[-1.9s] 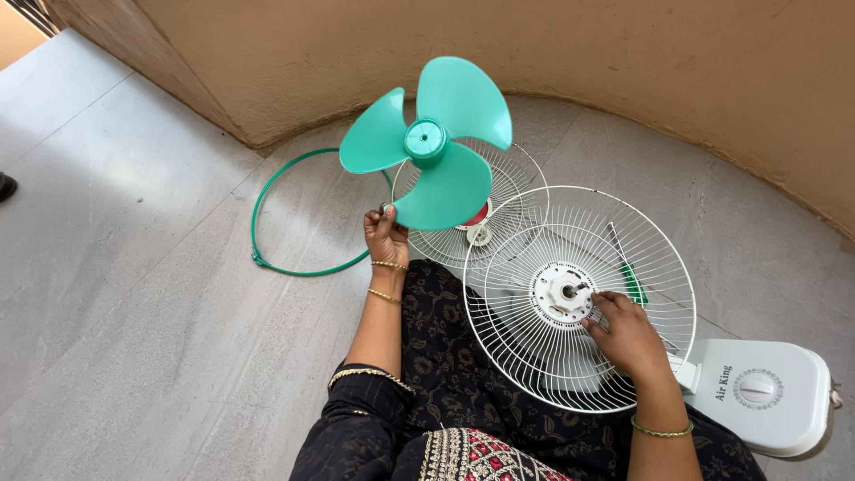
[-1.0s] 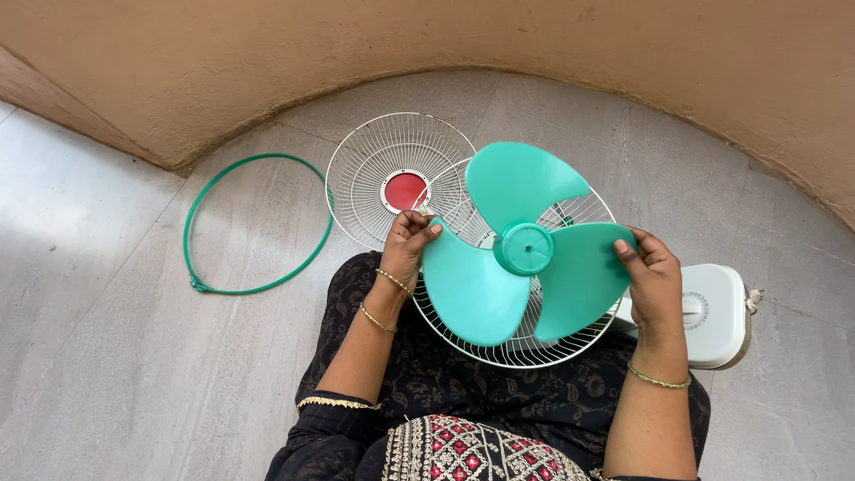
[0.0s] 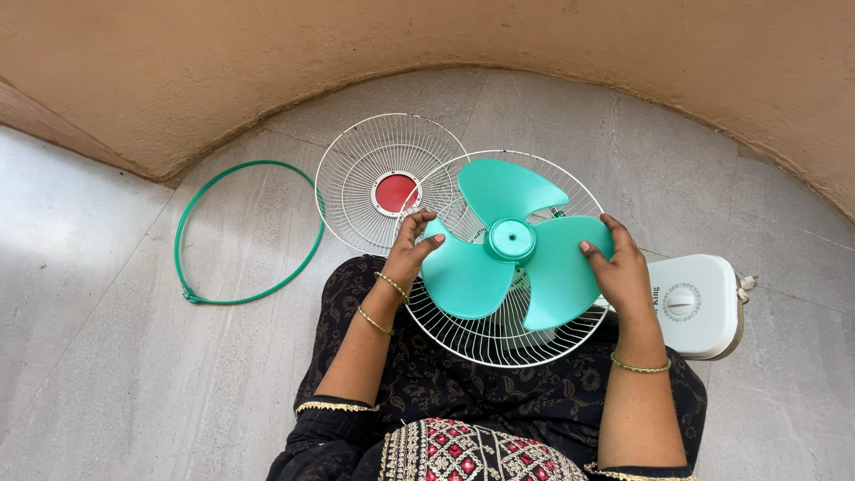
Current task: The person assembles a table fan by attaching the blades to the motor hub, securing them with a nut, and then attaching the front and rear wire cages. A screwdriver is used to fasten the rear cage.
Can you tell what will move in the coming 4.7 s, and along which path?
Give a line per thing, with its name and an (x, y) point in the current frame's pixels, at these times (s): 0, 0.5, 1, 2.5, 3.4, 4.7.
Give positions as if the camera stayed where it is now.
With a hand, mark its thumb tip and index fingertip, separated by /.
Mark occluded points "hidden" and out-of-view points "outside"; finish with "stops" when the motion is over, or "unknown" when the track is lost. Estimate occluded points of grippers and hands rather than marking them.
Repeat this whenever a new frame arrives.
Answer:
left hand: (443, 236)/(435, 215) (455, 316)/(468, 261) (456, 285)/(478, 277) (442, 296)/(452, 266) (447, 296)/(443, 253) (413, 269)/(388, 230)
right hand: (582, 243)/(604, 217) (589, 232)/(599, 212) (604, 232)/(609, 210) (580, 248)/(581, 250) (515, 273)/(514, 239) (510, 282)/(519, 225)

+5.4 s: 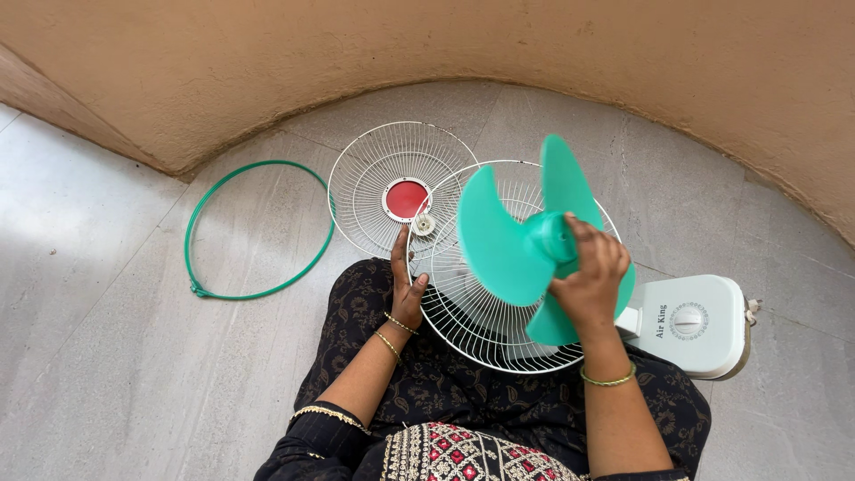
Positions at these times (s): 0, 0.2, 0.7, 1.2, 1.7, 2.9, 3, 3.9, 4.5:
green three-blade fan propeller: (548, 238) (617, 228) (608, 216) (566, 220) (536, 230) (530, 241) (530, 241) (545, 207) (553, 182)
white fan body with rear wire cage: (514, 277) (511, 266) (513, 259) (515, 257) (515, 260) (516, 266) (514, 266) (530, 248) (536, 227)
left hand: (428, 275)/(402, 229) (429, 281)/(403, 223) (432, 252)/(417, 207) (424, 268)/(421, 206) (428, 271)/(424, 206) (430, 263)/(426, 206) (430, 261)/(425, 206) (451, 196)/(453, 165) (472, 138)/(475, 125)
right hand: (523, 268)/(569, 218) (642, 256)/(621, 226) (636, 233)/(612, 214) (549, 240)/(587, 187) (522, 264)/(548, 212) (518, 271)/(548, 226) (516, 275)/(550, 229) (600, 233)/(593, 221) (654, 211)/(631, 211)

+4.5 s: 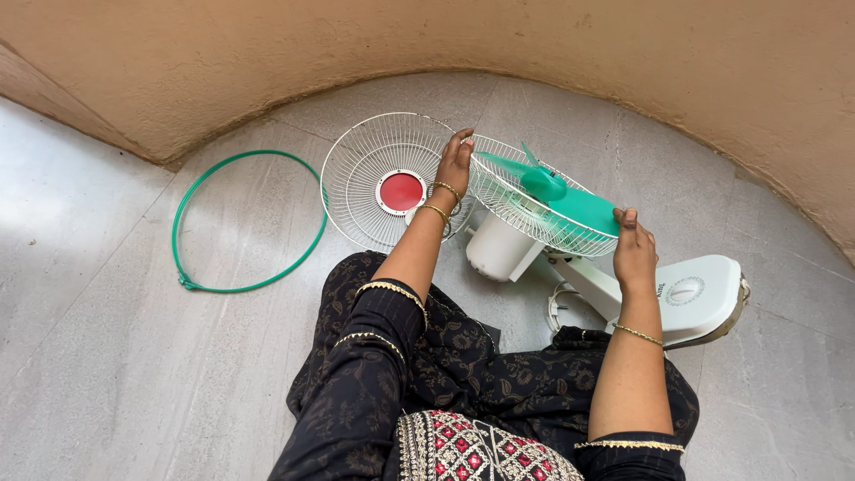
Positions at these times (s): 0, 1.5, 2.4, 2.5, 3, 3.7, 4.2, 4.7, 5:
right hand: (633, 209)/(614, 213) (624, 202)/(601, 218) (620, 200)/(602, 197) (628, 196)/(614, 193) (685, 200)/(634, 193) (578, 191)/(599, 169) (535, 194)/(556, 166) (543, 197)/(538, 170) (549, 198)/(541, 172)

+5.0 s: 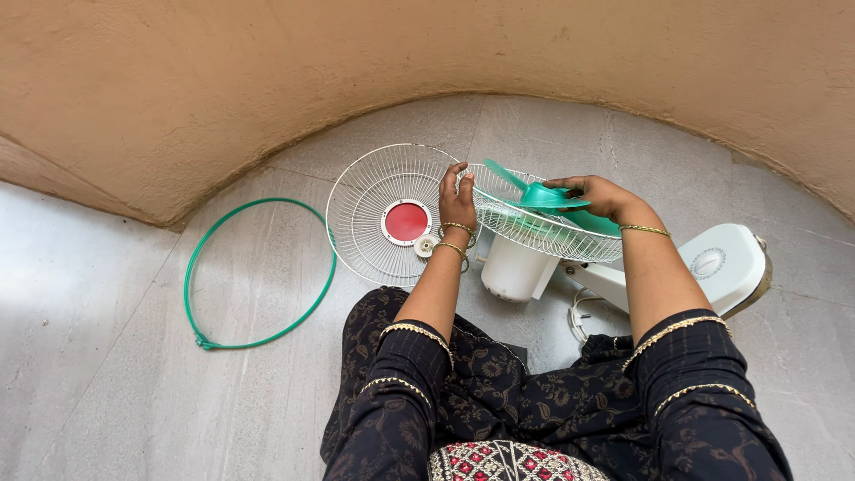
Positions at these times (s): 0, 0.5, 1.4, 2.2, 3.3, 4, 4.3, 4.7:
green three-blade fan propeller: (544, 198) (551, 200) (552, 210) (564, 211) stops
left hand: (468, 176)/(465, 166) (538, 209)/(548, 178) (578, 184)/(562, 146) (547, 195)/(563, 158) (545, 209)/(534, 194) (552, 214)/(552, 163) (547, 210)/(554, 183) (554, 204)/(561, 199)
right hand: (556, 212)/(544, 187) (562, 215)/(551, 193) (555, 195)/(566, 201) (595, 215)/(610, 204) (574, 250)/(583, 258) (596, 236)/(595, 250) (594, 237)/(603, 228) (602, 232)/(596, 235)

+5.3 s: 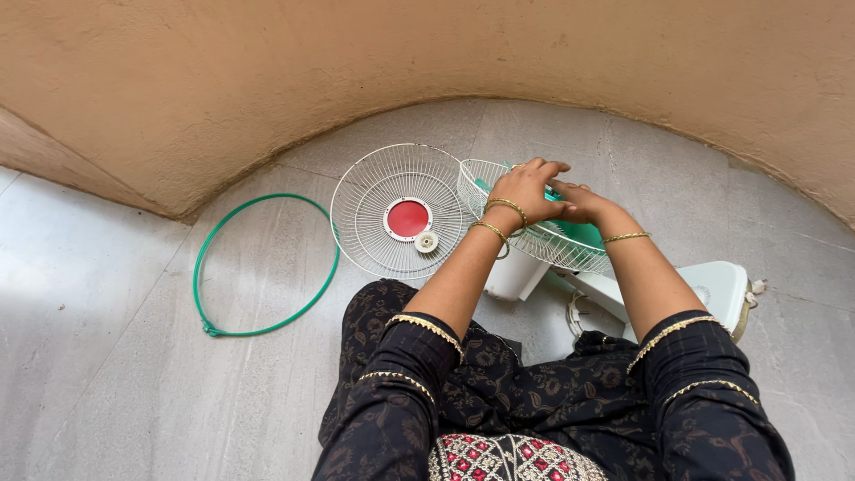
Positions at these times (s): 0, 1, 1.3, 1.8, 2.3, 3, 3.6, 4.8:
left hand: (569, 212)/(566, 170) (586, 179)/(566, 147) (585, 172)/(565, 146) (579, 161)/(561, 136) (574, 159)/(561, 136) (579, 157)/(561, 138) (585, 209)/(578, 160) (572, 201)/(569, 159)
right hand: (543, 221)/(544, 186) (563, 205)/(565, 192) (563, 202)/(572, 195) (565, 203)/(574, 198) (593, 172)/(581, 197) (569, 196)/(570, 189) (569, 194)/(570, 190) (567, 201)/(560, 194)

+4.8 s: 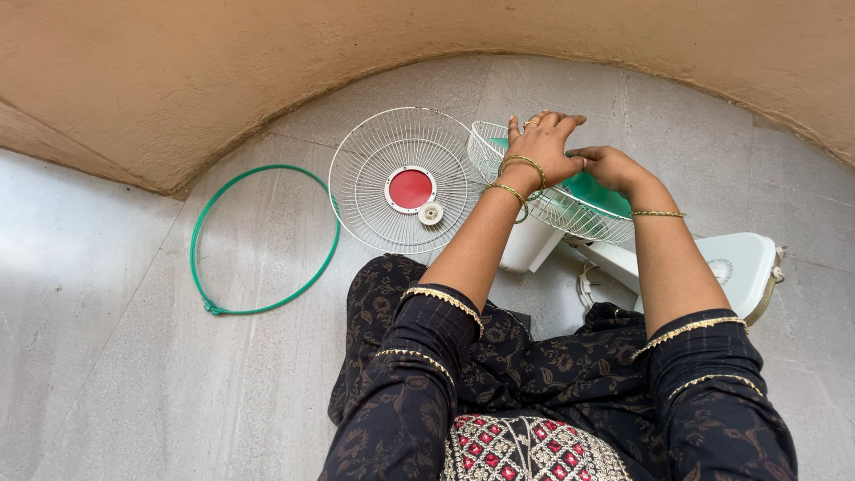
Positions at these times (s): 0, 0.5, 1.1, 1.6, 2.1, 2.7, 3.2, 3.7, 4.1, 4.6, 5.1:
green three-blade fan propeller: (568, 178) (569, 179) (569, 177) (562, 179) (557, 171) (563, 176) (564, 173) (560, 174) (565, 179) (557, 202) (553, 245)
white fan body with rear wire cage: (550, 219) (550, 219) (550, 219) (550, 219) (550, 219) (550, 219) (553, 218) (550, 219) (553, 222) (566, 249) (557, 274)
left hand: (583, 164)/(581, 118) (588, 162)/(581, 115) (591, 161)/(583, 130) (614, 164)/(610, 144) (621, 136)/(603, 112) (612, 140)/(582, 154) (606, 145)/(583, 151) (609, 137)/(585, 159) (616, 139)/(593, 152) (589, 220)/(578, 202) (574, 336)/(573, 309)
right hand: (575, 165)/(568, 158) (583, 166)/(571, 156) (590, 171)/(592, 165) (637, 136)/(631, 137) (596, 180)/(592, 172) (595, 178)/(591, 182) (571, 171)/(569, 158) (577, 177)/(575, 175) (563, 173)/(560, 173) (571, 223)/(556, 200) (574, 246)/(564, 224)

